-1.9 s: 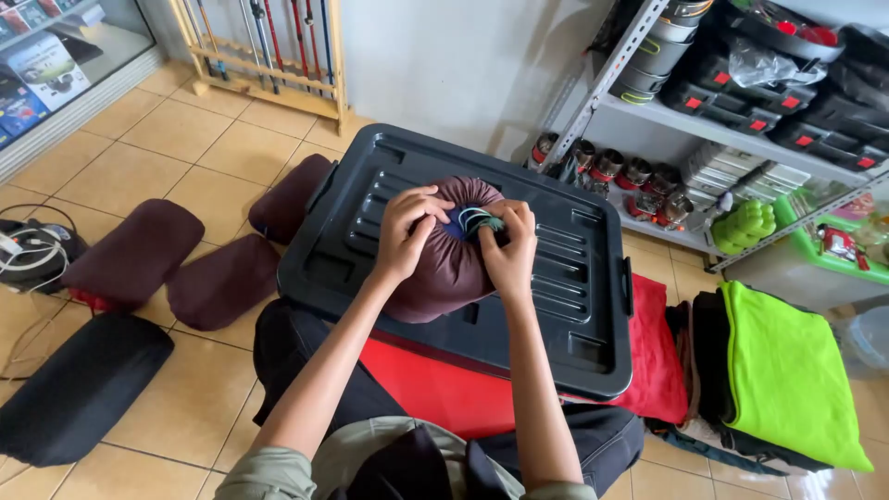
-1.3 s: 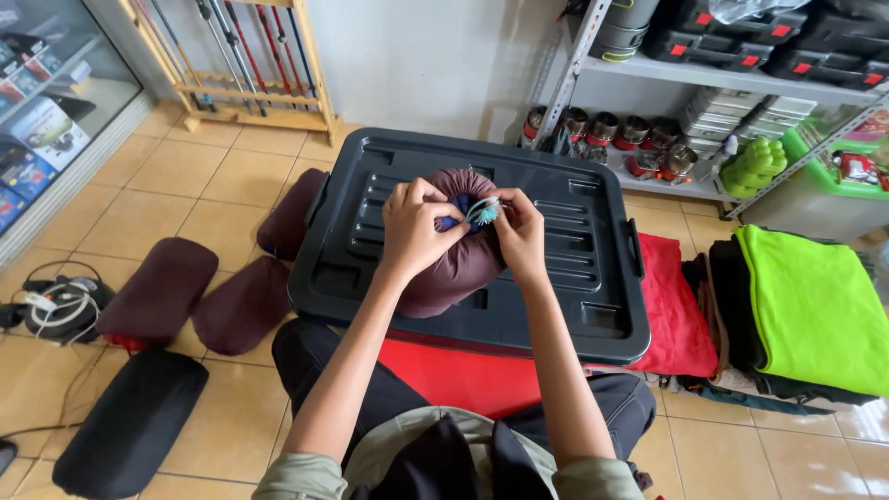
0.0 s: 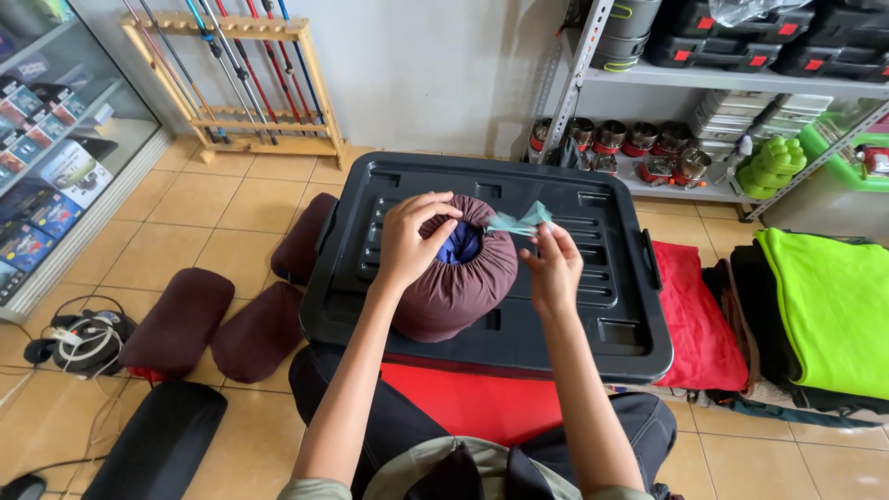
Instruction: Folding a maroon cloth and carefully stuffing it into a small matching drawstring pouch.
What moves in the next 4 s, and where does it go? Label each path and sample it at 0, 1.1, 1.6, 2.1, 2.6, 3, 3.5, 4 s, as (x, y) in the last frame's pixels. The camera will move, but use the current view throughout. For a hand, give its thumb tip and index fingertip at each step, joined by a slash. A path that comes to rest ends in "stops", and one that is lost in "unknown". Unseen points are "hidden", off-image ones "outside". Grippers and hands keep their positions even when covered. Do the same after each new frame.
left hand: (453, 222)/(457, 215) (452, 232)/(450, 230) (470, 241)/(468, 241) (459, 242)/(477, 240) (494, 269)/(492, 249) (487, 257)/(493, 255) (496, 264)/(492, 263) (478, 250)/(475, 257)
right hand: (543, 229)/(541, 225) (458, 251)/(474, 247) (483, 271)/(495, 258) (495, 272)/(496, 247) (502, 259)/(499, 242) (498, 260)/(501, 239) (495, 273)/(501, 247) (503, 271)/(509, 250)

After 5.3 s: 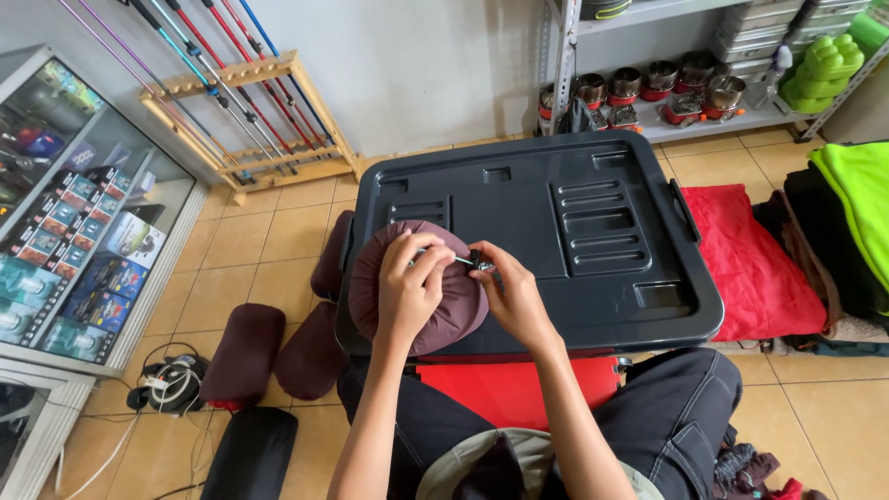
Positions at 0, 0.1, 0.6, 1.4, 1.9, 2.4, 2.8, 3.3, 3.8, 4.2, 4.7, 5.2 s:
maroon drawstring pouch stuffed with blue fabric: (420, 289) (420, 290) (416, 298) (414, 303) (416, 298) (416, 302) (419, 304) (418, 302) (426, 308) (421, 329) (430, 328) (434, 324)
left hand: (455, 255)/(454, 257) (449, 253)/(449, 254) (411, 254)/(418, 258) (390, 258)/(396, 260) (391, 256)/(396, 254) (463, 303)/(463, 256) (442, 275)/(450, 274) (381, 268)/(427, 263) (420, 285)/(422, 236) (495, 312)/(486, 289) (458, 277)/(466, 298) (426, 263)/(439, 281)
right hand: (471, 272)/(472, 247) (471, 273)/(472, 248) (469, 274)/(472, 250) (461, 282)/(458, 254) (470, 277)/(470, 251) (478, 282)/(477, 256) (481, 282)/(480, 257) (473, 283)/(472, 257) (494, 280)/(494, 257) (499, 278)/(498, 252) (490, 283)/(486, 259) (475, 288)/(471, 263)

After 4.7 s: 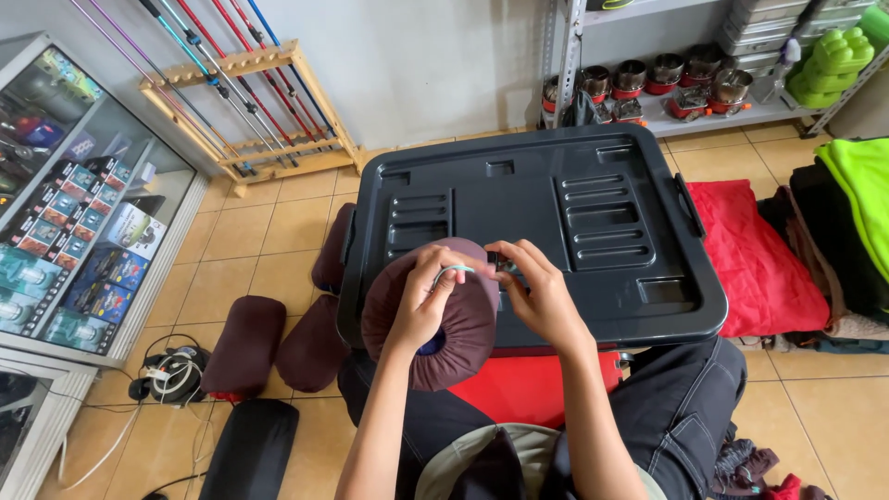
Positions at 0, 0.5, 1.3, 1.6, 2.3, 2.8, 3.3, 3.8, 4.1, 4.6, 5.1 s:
maroon drawstring pouch stuffed with blue fabric: (432, 315) (436, 312) (435, 299) (440, 268) (467, 282) (469, 291) (458, 271) (479, 285) (487, 297) (492, 314) (482, 313)
left hand: (461, 265)/(468, 286) (428, 251)/(442, 269) (389, 230)/(429, 225) (398, 275)/(431, 250) (439, 298)/(448, 307) (442, 287)/(411, 261) (420, 214)/(419, 197) (452, 242)/(464, 236) (458, 246)/(464, 235) (458, 254)/(461, 251) (411, 265)/(430, 268)
right hand: (492, 271)/(489, 247) (477, 276)/(474, 251) (456, 313)/(469, 237) (456, 266)/(485, 217) (530, 243)/(521, 219) (498, 245)/(485, 230) (496, 235)/(480, 221) (507, 244)/(523, 234) (510, 237)/(525, 242) (525, 244)/(534, 244) (562, 250)/(552, 240)

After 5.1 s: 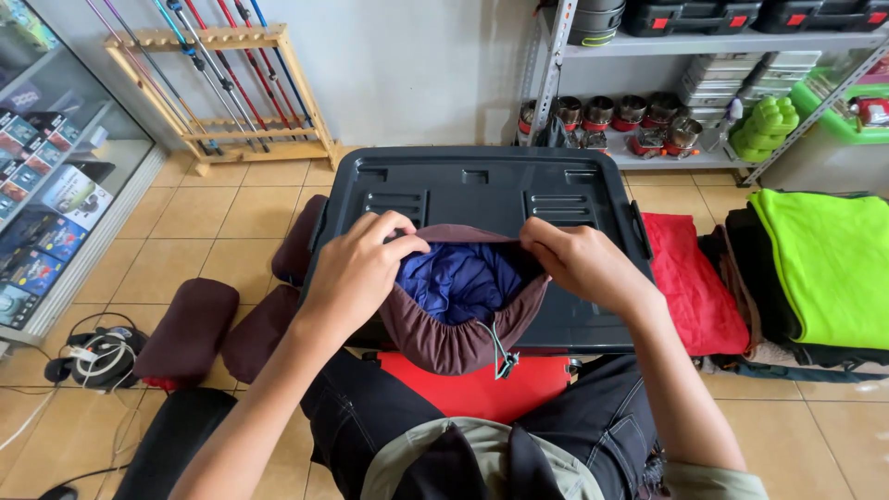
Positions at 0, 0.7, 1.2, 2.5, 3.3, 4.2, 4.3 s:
maroon drawstring pouch stuffed with blue fabric: (460, 299) (453, 300) (462, 281) (470, 246) (466, 270) (450, 264) (449, 264)
left hand: (396, 246)/(415, 251) (401, 252)/(430, 237) (415, 249)/(428, 232) (454, 266)/(446, 262) (428, 242)/(424, 251) (442, 238)/(438, 243) (435, 243)/(424, 245)
right hand: (539, 247)/(531, 236) (510, 258)/(485, 255) (523, 238)/(507, 212) (455, 279)/(462, 268) (464, 299)/(477, 276) (466, 252)/(466, 246) (461, 252)/(466, 260)

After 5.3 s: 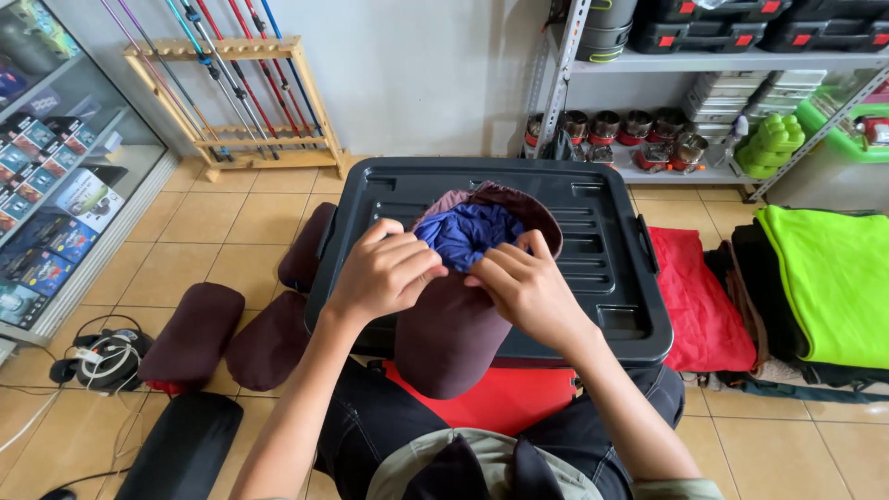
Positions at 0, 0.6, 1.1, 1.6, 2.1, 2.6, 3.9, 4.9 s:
maroon drawstring pouch stuffed with blue fabric: (465, 290) (470, 308) (487, 308) (456, 267) (450, 306) (436, 303) (436, 303) (439, 293)
left hand: (450, 263)/(432, 266) (448, 264)/(434, 263) (450, 274)/(434, 273) (421, 167)/(419, 178) (490, 259)/(483, 267) (451, 266)/(448, 246) (388, 272)/(374, 259) (371, 276)/(364, 256)
right hand: (466, 272)/(478, 280) (513, 268)/(523, 264) (513, 293)/(527, 297) (522, 229)/(529, 233) (516, 278)/(507, 288) (520, 303)/(523, 274) (524, 291)/(531, 270) (510, 276)/(517, 277)

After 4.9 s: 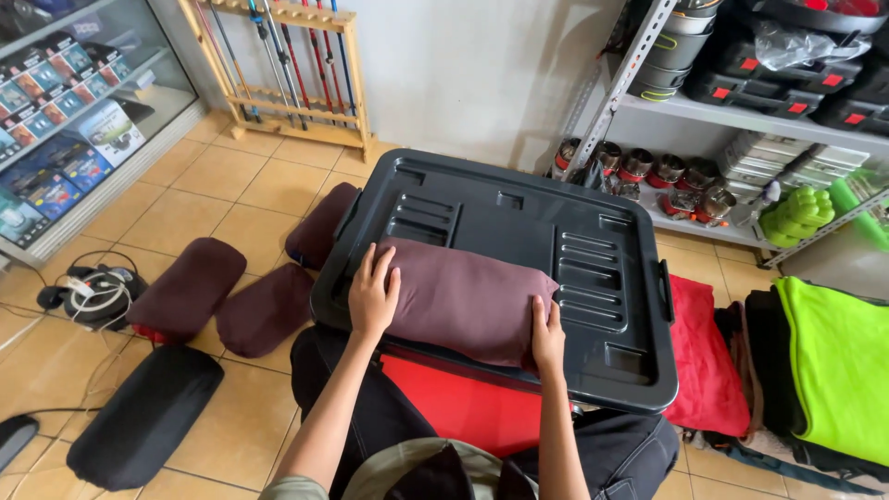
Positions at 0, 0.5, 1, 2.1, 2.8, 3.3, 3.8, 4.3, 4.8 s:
maroon drawstring pouch stuffed with blue fabric: (463, 301) (461, 306) (452, 313) (475, 307) (475, 323) (478, 302) (474, 315) (468, 316) (479, 326)
left hand: (398, 271)/(395, 250) (391, 273)/(376, 245) (377, 260)/(376, 264) (363, 273)/(372, 274) (378, 278)/(380, 281) (379, 277)/(385, 269) (372, 266)/(375, 272) (356, 266)/(362, 269) (390, 268)/(392, 274)
right hand: (537, 298)/(542, 300) (553, 325)/(549, 317) (554, 303)/(541, 307) (568, 332)/(565, 331) (578, 317)/(573, 319) (581, 313)/(568, 313) (585, 310)/(576, 308) (593, 315)/(584, 315) (589, 289)/(573, 311)

